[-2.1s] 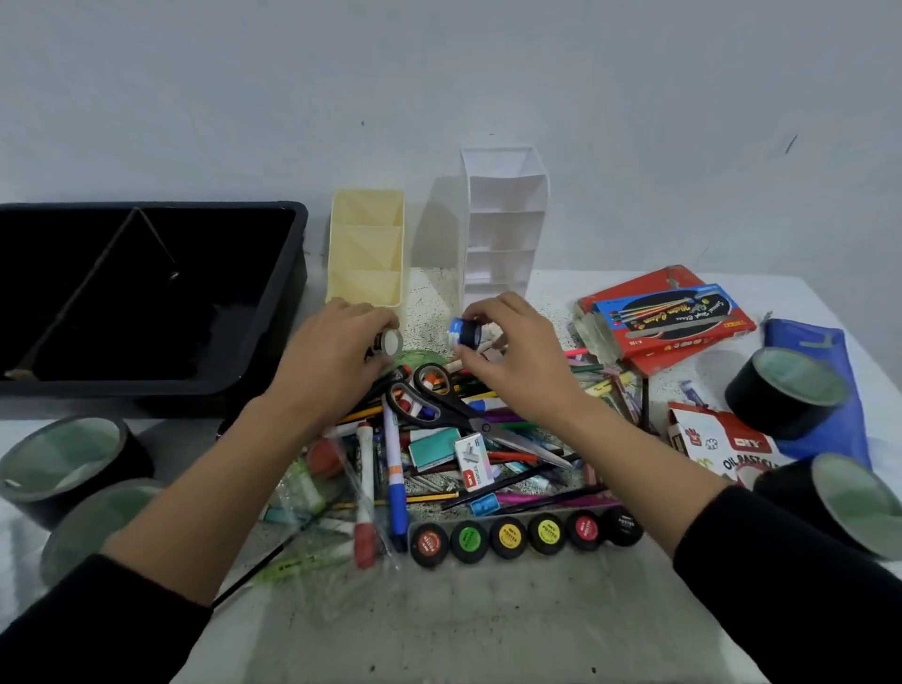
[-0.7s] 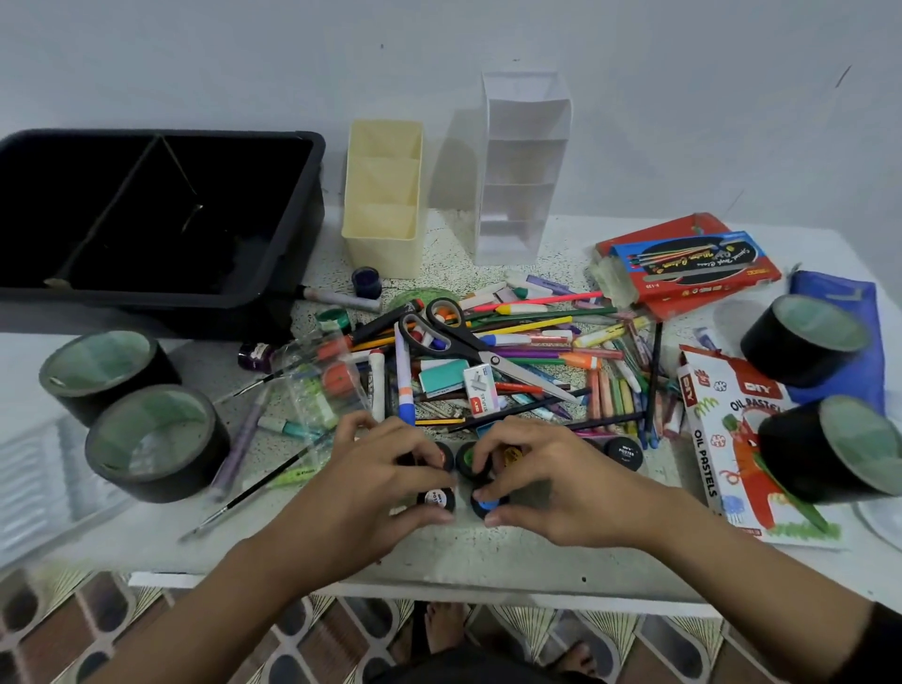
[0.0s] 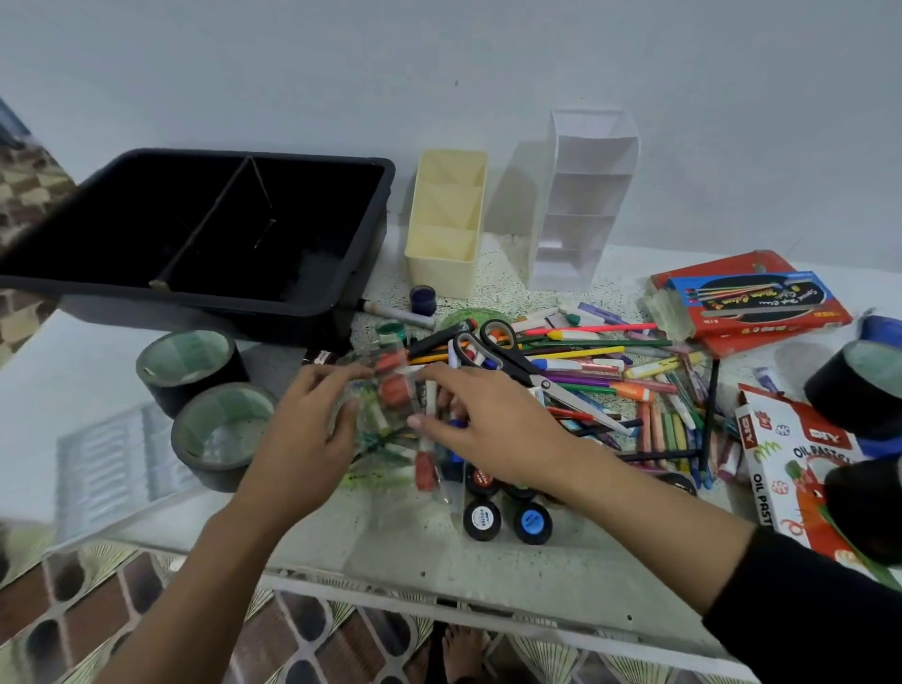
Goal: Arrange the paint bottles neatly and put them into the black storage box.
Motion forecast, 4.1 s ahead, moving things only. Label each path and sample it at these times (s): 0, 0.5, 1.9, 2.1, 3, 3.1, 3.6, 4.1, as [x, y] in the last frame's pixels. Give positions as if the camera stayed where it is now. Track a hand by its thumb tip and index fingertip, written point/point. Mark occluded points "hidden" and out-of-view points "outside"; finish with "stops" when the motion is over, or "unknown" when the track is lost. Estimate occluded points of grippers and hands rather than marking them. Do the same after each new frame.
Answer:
orange paint bottle: [396, 391] [396, 391] [434, 371] [517, 435] [565, 526] stops
teal green paint bottle: [390, 336] [390, 336] [476, 290] [562, 356] [619, 525] [620, 528] [598, 529] [603, 529]
clear plastic lid: [383, 402] [474, 335] hidden [493, 319] stops
left hand: [355, 397]/[373, 369] [372, 365]/[379, 339] [450, 388]/[440, 357] [532, 462]/[517, 432] [579, 551]/[564, 531] [577, 538]/[561, 531] [578, 524]/[579, 489] [351, 360]/[367, 339]
right hand: [409, 417]/[409, 378] [507, 318]/[493, 310] [471, 298]/[475, 268] [554, 359]/[558, 330] [618, 545]/[607, 511] [621, 551]/[606, 517] [603, 566]/[597, 523] [504, 357]/[498, 348]

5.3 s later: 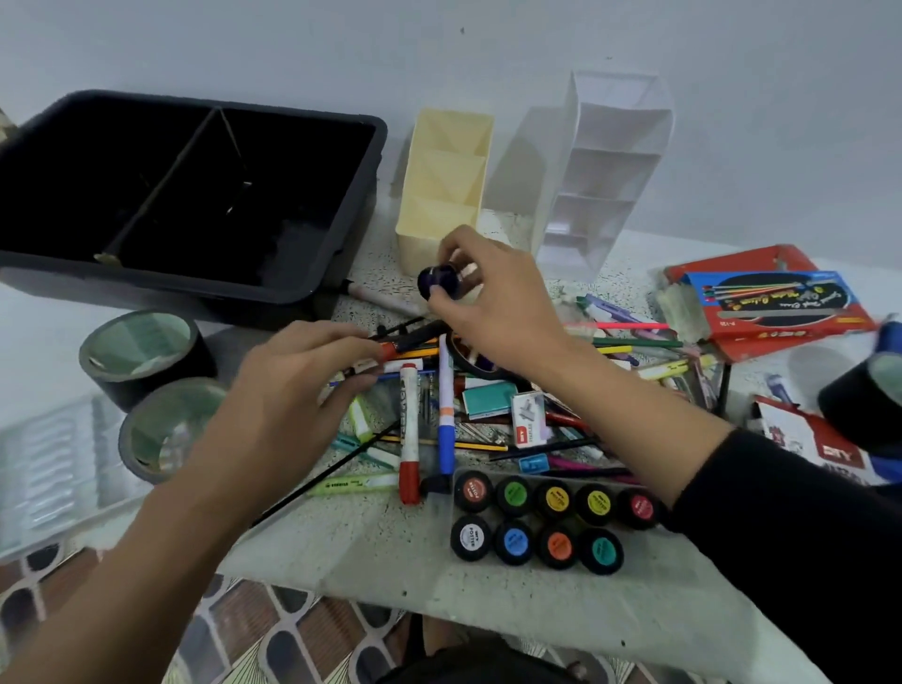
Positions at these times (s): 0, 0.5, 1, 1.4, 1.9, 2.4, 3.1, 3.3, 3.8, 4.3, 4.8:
purple paint bottle: hidden [628, 461] [633, 543] [639, 547] [639, 551] [628, 541] stops
dark navy paint bottle: [438, 282] [681, 436] [698, 552] [685, 558] [684, 561] [694, 566] [672, 550] stops
clear tray of paint bottles: [578, 525] [578, 525] [578, 525] [578, 525] [578, 525] [578, 525] [565, 516] [554, 505] [553, 499] [558, 499] [564, 500]
left hand: [365, 382]/[375, 354] [660, 493]/[670, 453] [680, 615]/[671, 534] [702, 605]/[673, 520] [695, 597]/[678, 536] [671, 602]/[656, 503] [580, 573]/[595, 489] [565, 559]/[588, 475] [544, 494]/[552, 455] [534, 489]/[551, 451] [366, 460]/[369, 420]
right hand: [434, 286]/[442, 268] [678, 451]/[693, 425] [704, 577]/[709, 551] [697, 580]/[716, 582] [682, 574]/[692, 565] [686, 559]/[685, 523] [642, 594]/[616, 476] [627, 583]/[612, 473] [613, 519]/[623, 469] [543, 501]/[559, 477] [477, 444]/[476, 425]

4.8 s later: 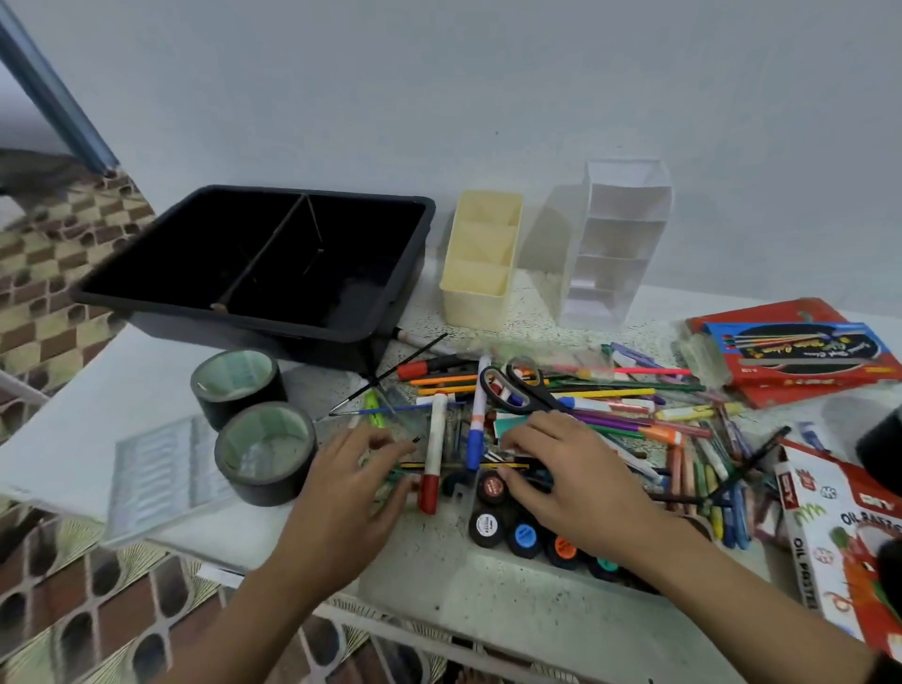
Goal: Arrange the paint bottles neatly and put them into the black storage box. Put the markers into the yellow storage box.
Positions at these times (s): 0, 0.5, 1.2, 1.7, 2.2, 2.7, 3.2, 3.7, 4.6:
white marker with red cap: [434, 453] [443, 467] [513, 367] [519, 385] [512, 378] [520, 288] [486, 211] [472, 233] [501, 249]
light green highlighter: [397, 511] [397, 511] [397, 511] [415, 516] [431, 521] [416, 467] [403, 423] [413, 414] [412, 411]
left hand: [408, 478]/[411, 445] [411, 495]/[415, 469] [424, 457]/[439, 429] [436, 521]/[424, 506] [459, 501]/[444, 487] [461, 356]/[471, 367] [468, 331]/[477, 300] [449, 319]/[470, 287] [499, 415]/[464, 426]
right hand: [504, 467]/[505, 453] [450, 447]/[423, 431] [528, 375]/[527, 368] [535, 391]/[537, 384] [528, 384]/[526, 378] [532, 312]/[523, 295] [489, 223]/[486, 225] [465, 232]/[475, 228] [526, 380]/[526, 381]

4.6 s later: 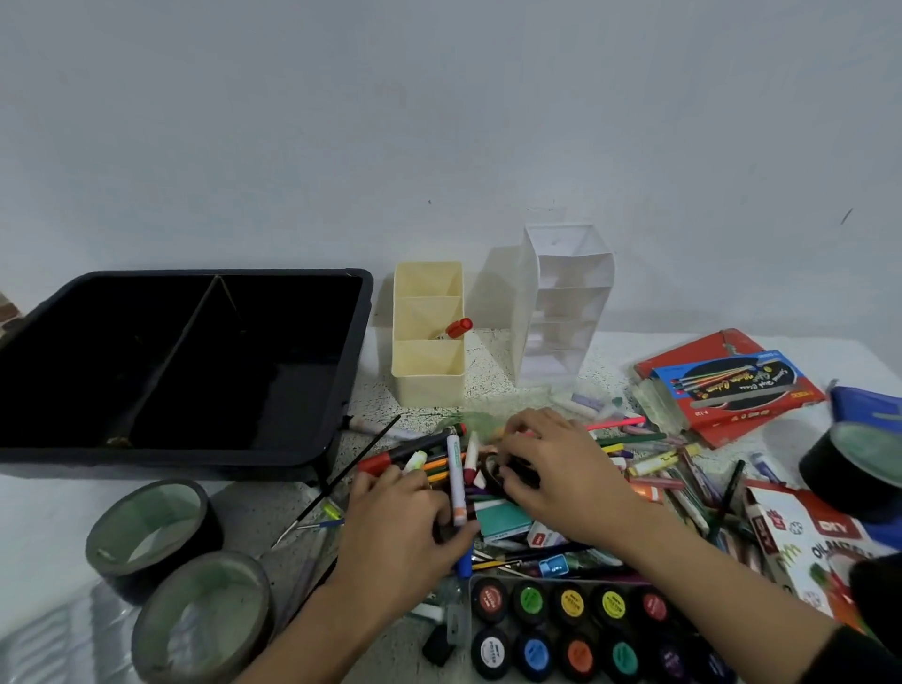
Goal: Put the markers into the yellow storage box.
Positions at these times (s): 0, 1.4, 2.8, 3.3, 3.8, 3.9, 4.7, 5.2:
white marker with red cap: [454, 331] [454, 331] [454, 331] [454, 331] [454, 331] [454, 331] [463, 324] [434, 325]
white marker with blue cap: [458, 501] [439, 314] [445, 327] [445, 327] [445, 327] [445, 327] [445, 325] [416, 325]
white marker with black cap: [374, 429] [374, 429] [374, 429] [374, 429] [383, 425] [385, 420] [483, 309] [460, 316]
left hand: [484, 515]/[445, 533] [430, 443]/[443, 428] [368, 370]/[384, 356] [340, 347]/[360, 339] [354, 366]/[362, 343] [355, 363]/[360, 340] [462, 352]/[466, 312] [438, 339]/[435, 328]
right hand: [502, 466]/[500, 462] [430, 318]/[439, 315] [415, 423]/[418, 426] [403, 426]/[412, 422] [404, 426]/[407, 419] [412, 422]/[412, 409] [473, 333]/[476, 319] [442, 329]/[445, 324]

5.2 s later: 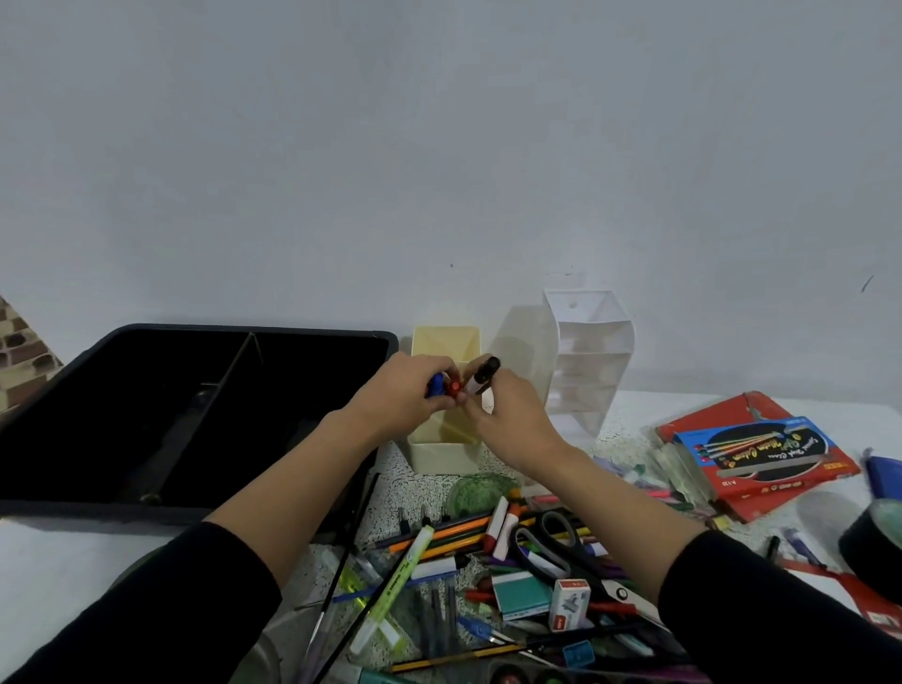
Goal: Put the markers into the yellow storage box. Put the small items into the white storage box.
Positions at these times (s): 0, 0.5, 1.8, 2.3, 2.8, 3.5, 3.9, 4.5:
white marker with black cap: [479, 378] [468, 382] [459, 389] stops
light green highlighter: [392, 588] [392, 588] [422, 538] [484, 480] [563, 384] [544, 408] [531, 405] [565, 383]
left hand: [457, 399]/[454, 388] [452, 401]/[448, 383] [420, 552]/[418, 548] [501, 485]/[491, 481] [573, 381]/[578, 376] [542, 369]/[556, 386] [529, 413]/[525, 384] [563, 404]/[565, 381]
right hand: [461, 390]/[465, 385] [451, 382]/[468, 368] [539, 494]/[515, 488] [604, 495]/[592, 477] [604, 366]/[631, 308] [589, 359]/[597, 326] [596, 363]/[597, 323] [601, 371]/[597, 325]

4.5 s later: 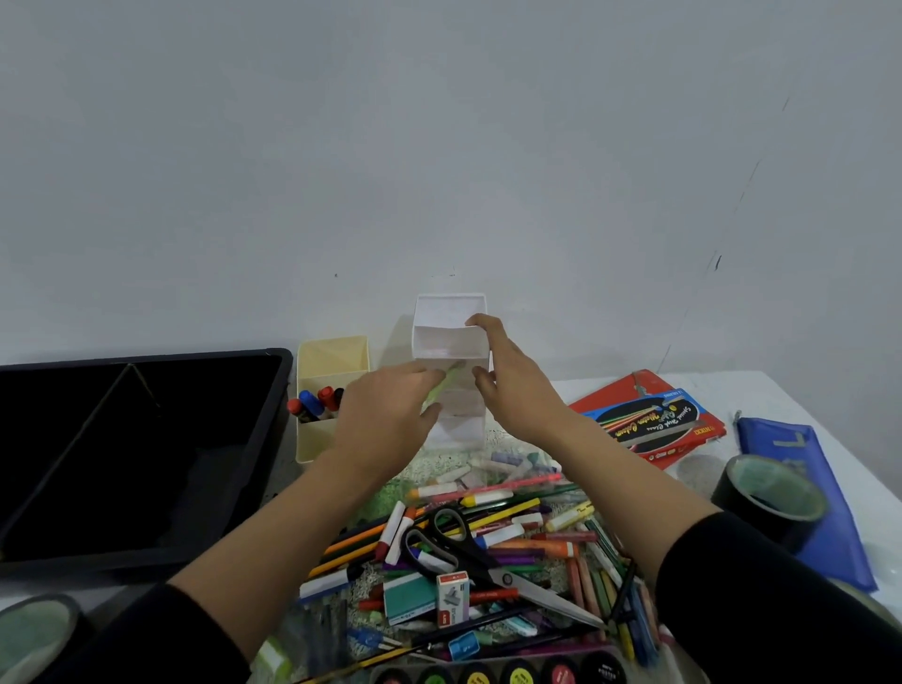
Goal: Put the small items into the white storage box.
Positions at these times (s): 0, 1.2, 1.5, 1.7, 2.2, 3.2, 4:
light green highlighter: [443, 381] hidden hidden hidden hidden [412, 394] [412, 394]
small white and red box: [452, 599] [452, 599] [452, 599] [452, 599] [452, 599] [451, 604] [427, 444]
left hand: [442, 402]/[444, 379] [439, 403]/[416, 404] [417, 402]/[415, 406] [403, 411]/[406, 415] [423, 398]/[421, 396] [411, 552]/[415, 543] [409, 345]/[422, 328]
right hand: [480, 366]/[469, 321] [480, 370]/[462, 326] [479, 372]/[464, 327] [480, 372]/[464, 326] [477, 372]/[460, 325] [447, 605]/[439, 579] [443, 460]/[432, 447]

